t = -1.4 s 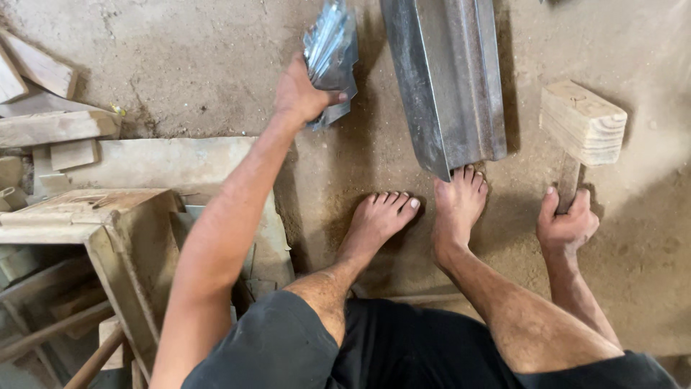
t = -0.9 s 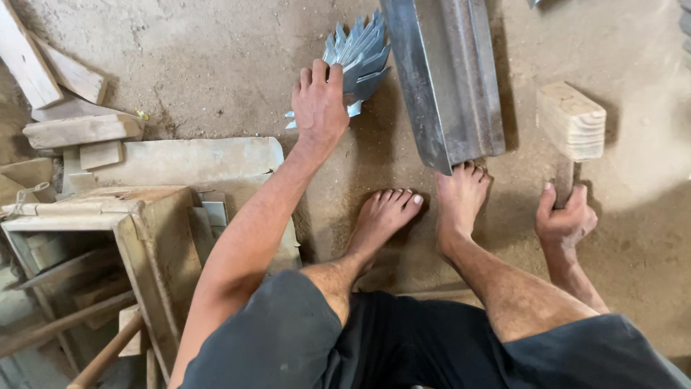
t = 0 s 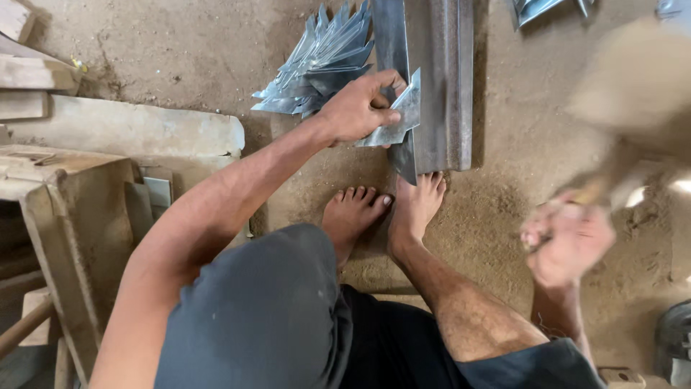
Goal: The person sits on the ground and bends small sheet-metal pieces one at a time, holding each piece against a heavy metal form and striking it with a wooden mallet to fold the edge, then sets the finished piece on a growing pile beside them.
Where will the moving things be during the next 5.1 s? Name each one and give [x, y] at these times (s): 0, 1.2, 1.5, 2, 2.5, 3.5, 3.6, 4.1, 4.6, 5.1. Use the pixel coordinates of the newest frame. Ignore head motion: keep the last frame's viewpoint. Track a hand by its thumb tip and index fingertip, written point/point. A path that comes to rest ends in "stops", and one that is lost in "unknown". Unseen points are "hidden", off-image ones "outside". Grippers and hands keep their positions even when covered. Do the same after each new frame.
wooden mallet: [632, 97] [483, 122] [534, 131] [596, 217] [479, 113] [592, 161] [500, 106] [580, 151] [550, 105] [586, 137]
small sheet-metal corner piece: [397, 115] [398, 126] [403, 121] [403, 119] [398, 129] [405, 111] [402, 112] [418, 106] [444, 100] [441, 100]
left hand: [396, 118]/[400, 98] [401, 123]/[405, 99] [403, 122]/[407, 100] [402, 124]/[402, 104] [398, 128]/[394, 109] [401, 123]/[383, 114] [398, 127]/[381, 118] [424, 142]/[412, 126] [442, 84]/[433, 78] [442, 85]/[438, 79]
right hand: [568, 206]/[553, 207] [486, 196]/[487, 204] [493, 206]/[489, 212] [510, 232]/[490, 226] [491, 199]/[479, 211] [551, 227]/[510, 214] [499, 198]/[469, 210] [511, 214]/[499, 216] [509, 196]/[529, 171] [514, 207]/[534, 186]

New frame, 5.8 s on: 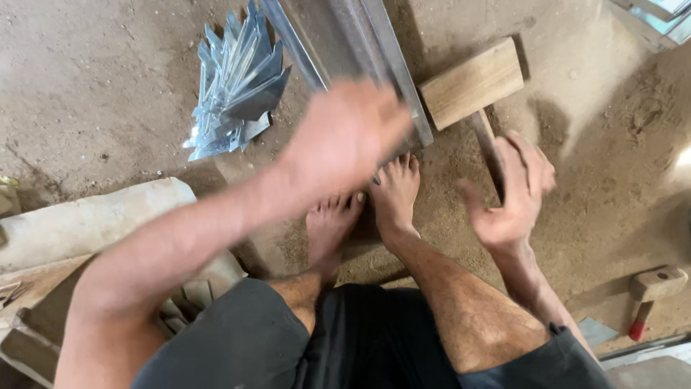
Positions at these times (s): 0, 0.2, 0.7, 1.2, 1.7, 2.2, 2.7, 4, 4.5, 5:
wooden mallet: [473, 89] [473, 89] [484, 83] [474, 68] [466, 72] [547, 103] [480, 40] [605, 7] [573, 12] [450, 10]
small sheet-metal corner piece: [401, 132] [410, 158] [322, 83] [319, 87] [319, 85] [321, 82] [324, 83] [321, 76] [326, 79] [318, 77]
left hand: [398, 147]/[394, 123] [400, 221]/[385, 197] [305, 84]/[304, 79] [303, 91]/[298, 82] [305, 89]/[299, 82] [305, 85]/[299, 78] [310, 85]/[306, 80] [311, 81]/[287, 57] [331, 87]/[297, 59] [333, 90]/[294, 58]
right hand: [464, 176]/[491, 145] [423, 192]/[413, 197] [483, 161]/[506, 141] [469, 175]/[469, 178] [462, 164]/[471, 175] [467, 178]/[463, 194] [474, 154]/[459, 167] [393, 164]/[392, 156] [496, 146]/[454, 166] [447, 134]/[439, 159]

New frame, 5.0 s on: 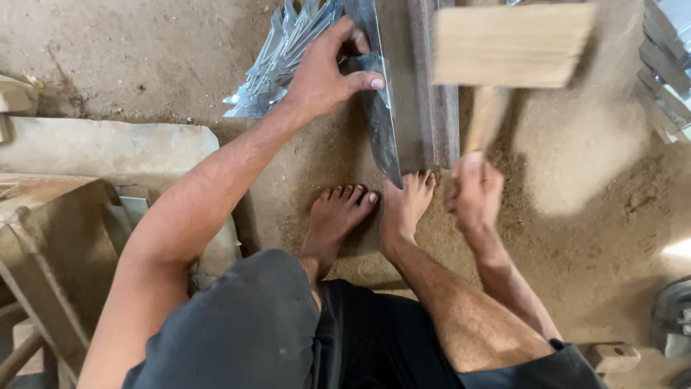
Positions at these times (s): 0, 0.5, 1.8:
wooden mallet: [510, 52] [595, 86] [531, 128]
small sheet-metal corner piece: [376, 76] [447, 83] [440, 90]
left hand: [386, 91]/[359, 52] [406, 118]/[431, 87] [406, 122]/[423, 99]
right hand: [474, 161]/[458, 183] [522, 183]/[509, 178] [488, 194]/[488, 188]

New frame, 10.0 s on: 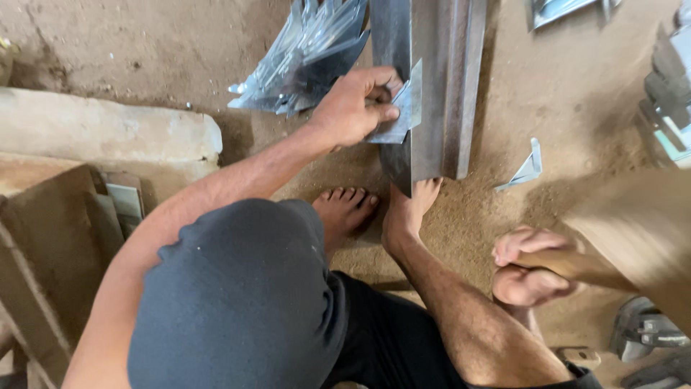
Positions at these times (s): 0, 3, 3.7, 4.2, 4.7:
wooden mallet: [642, 238] [517, 152] [507, 131] [469, 119] [467, 113]
small sheet-metal corner piece: [403, 110] [395, 75] [396, 98] [372, 90] [378, 90]
left hand: [396, 114]/[395, 97] [385, 86]/[380, 80] [393, 99]/[382, 94] [366, 91]/[363, 82] [372, 92]/[369, 85]
right hand: [434, 176]/[437, 172] [497, 239]/[513, 238] [465, 208]/[464, 219] [452, 209]/[457, 217] [453, 204]/[455, 210]

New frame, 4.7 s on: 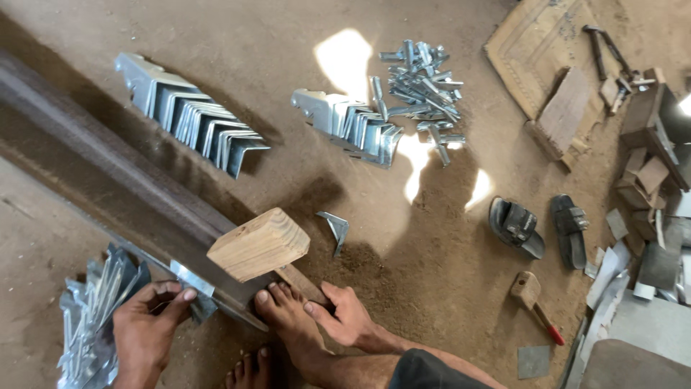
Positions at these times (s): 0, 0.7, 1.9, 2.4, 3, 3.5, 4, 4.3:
wooden mallet: [260, 247] [391, 248] [335, 184] [306, 210] [321, 217] [324, 190] [293, 214] [291, 223]
small sheet-metal corner piece: [194, 286] [204, 285] [205, 286] [204, 279] [215, 295] [232, 241] stops
left hand: [190, 293]/[185, 289] [203, 286]/[193, 289] [206, 288]/[193, 291] [207, 288]/[192, 293] [231, 309]/[200, 301] [210, 238]/[208, 204] [208, 242]/[216, 207] [211, 242]/[217, 208]
right hand: [312, 305]/[321, 304] [274, 316]/[262, 295] [326, 275]/[326, 286] [280, 296]/[286, 304] [340, 281]/[341, 294] [340, 270]/[337, 248] [324, 286]/[318, 264] [326, 291]/[322, 267]

